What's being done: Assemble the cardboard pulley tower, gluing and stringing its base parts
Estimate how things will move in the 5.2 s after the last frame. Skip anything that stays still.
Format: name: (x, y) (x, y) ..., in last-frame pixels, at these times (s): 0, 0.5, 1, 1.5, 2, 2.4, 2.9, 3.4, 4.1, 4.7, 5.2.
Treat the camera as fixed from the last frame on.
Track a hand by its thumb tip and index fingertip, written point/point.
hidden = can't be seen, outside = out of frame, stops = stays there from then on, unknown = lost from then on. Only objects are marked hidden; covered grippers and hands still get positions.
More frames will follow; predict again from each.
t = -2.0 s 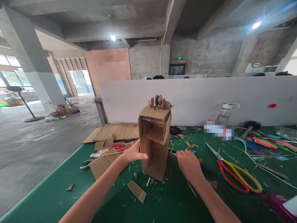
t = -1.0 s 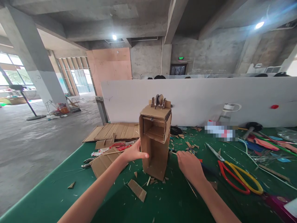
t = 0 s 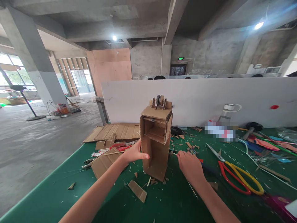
cardboard pulley tower: (156, 139) (154, 140) (147, 136) (138, 133) (134, 135) (138, 134) (146, 138) (151, 139) stops
left hand: (149, 158)/(152, 135) (148, 155)/(152, 140) (142, 155)/(151, 146) (137, 152)/(144, 142) (137, 155)/(142, 139) (139, 154)/(145, 141) unknown
right hand: (180, 155)/(180, 159) (180, 155)/(180, 159) (180, 161)/(181, 166) (177, 164)/(180, 170) (178, 169)/(183, 177) (175, 169)/(181, 181) (173, 164)/(176, 171) (171, 162)/(173, 169) (171, 162)/(174, 169) (172, 161)/(175, 168) (175, 160)/(176, 167)

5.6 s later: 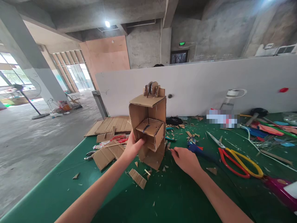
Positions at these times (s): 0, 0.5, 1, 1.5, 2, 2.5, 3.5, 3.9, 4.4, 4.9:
left hand: (146, 137)/(143, 128) (148, 145)/(145, 138) (149, 150)/(147, 144) (149, 152)/(148, 148) (140, 148)/(145, 136) (131, 122)/(145, 121) unknown

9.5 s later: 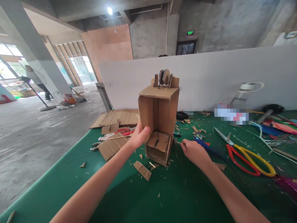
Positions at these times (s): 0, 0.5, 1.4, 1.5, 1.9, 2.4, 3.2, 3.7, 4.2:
cardboard pulley tower: (159, 120) (154, 120) (149, 117) (149, 118) (149, 118) (150, 118) (160, 119) (184, 94) (205, 90)
left hand: (148, 126)/(150, 117) (152, 131)/(151, 124) (151, 135)/(152, 130) (151, 136)/(152, 132) (152, 138)/(152, 134) (152, 137)/(153, 136) (155, 131)/(155, 130) (152, 120)/(149, 108) (157, 131)/(156, 119)
right hand: (182, 144)/(183, 148) (178, 150)/(182, 156) (182, 147)/(187, 154) (182, 148)/(187, 155) (177, 154)/(183, 162) (180, 148)/(186, 158) (173, 143)/(175, 129) (178, 110)/(180, 116) (199, 100)/(201, 105)

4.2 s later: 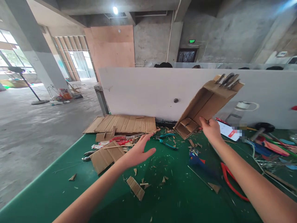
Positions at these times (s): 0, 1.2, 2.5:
cardboard pulley tower: (206, 108) (158, 127) (154, 125)
left hand: (155, 148)/(155, 133) (154, 156)/(153, 145) (147, 164)/(149, 145)
right hand: (199, 117)/(201, 121) (163, 161)/(164, 155) (160, 166)/(161, 153)

